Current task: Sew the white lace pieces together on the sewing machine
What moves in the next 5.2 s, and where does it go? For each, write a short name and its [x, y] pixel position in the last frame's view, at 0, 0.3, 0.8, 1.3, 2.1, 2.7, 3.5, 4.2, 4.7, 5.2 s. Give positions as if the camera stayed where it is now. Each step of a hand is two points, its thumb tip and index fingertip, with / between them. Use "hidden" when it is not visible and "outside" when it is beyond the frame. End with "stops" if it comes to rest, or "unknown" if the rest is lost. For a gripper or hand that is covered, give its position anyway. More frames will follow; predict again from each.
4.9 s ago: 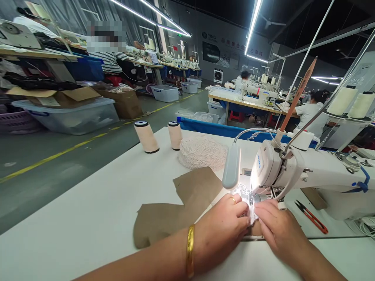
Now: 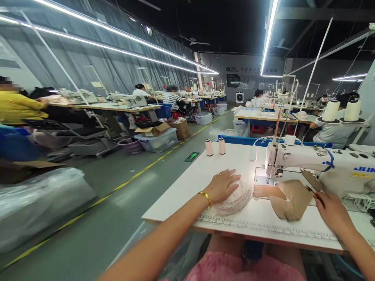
red-handled thread snips: [315, 194] [336, 204] [261, 205] [251, 204] [242, 209] [241, 208] [241, 200] [244, 203] [243, 207] [243, 208]
left hand: [236, 185]/[239, 177] [238, 185]/[241, 178] [245, 188]/[246, 181] stops
right hand: [318, 199]/[314, 196] [336, 210]/[335, 210] [259, 206]/[262, 209] [252, 201]/[257, 204] [247, 204]/[249, 210] [243, 207]/[250, 210] [239, 199]/[248, 203] [243, 202]/[250, 205] [244, 206]/[251, 209] [242, 207]/[250, 210]

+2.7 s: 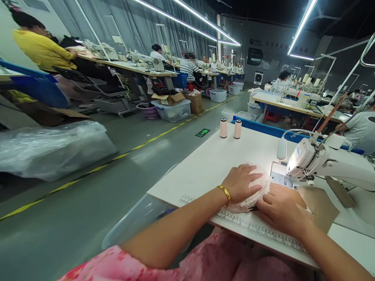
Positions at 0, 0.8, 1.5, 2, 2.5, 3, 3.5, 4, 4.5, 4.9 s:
red-handled thread snips: [255, 208] [258, 201] [261, 204] [259, 208] [258, 209] [255, 213] [257, 210] [256, 212] [236, 208] [234, 210]
right hand: [258, 208]/[265, 213] [258, 201]/[266, 207] [261, 204]/[268, 209] [260, 209]/[268, 213] [259, 209]/[267, 214] [256, 214]/[265, 220] [261, 211]/[266, 217] [257, 214]/[264, 221] [244, 208]/[243, 215] [244, 211]/[242, 217]

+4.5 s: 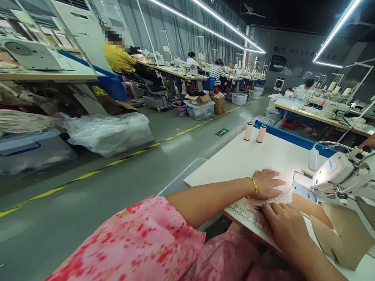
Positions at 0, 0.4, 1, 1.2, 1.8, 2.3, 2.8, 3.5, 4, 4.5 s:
red-handled thread snips: [260, 209] [258, 211] [248, 212] [252, 215] [252, 214] [250, 213] [251, 212] [255, 219] [249, 223] [302, 213]
left hand: [284, 193]/[285, 184] [284, 193]/[285, 184] [284, 193]/[285, 184] [283, 193]/[285, 184] [284, 192]/[285, 184] [284, 193]/[285, 184] [284, 193]/[285, 184] [282, 191]/[284, 183] [281, 191]/[284, 183] [287, 189]/[288, 177]
right hand: [268, 211]/[267, 217] [267, 214]/[266, 219] [256, 217]/[256, 221] [260, 219]/[260, 224] [262, 220]/[261, 223] [258, 215]/[257, 220] [260, 217]/[258, 224] [262, 222]/[262, 230] [255, 229]/[257, 232] [303, 217]/[305, 220]

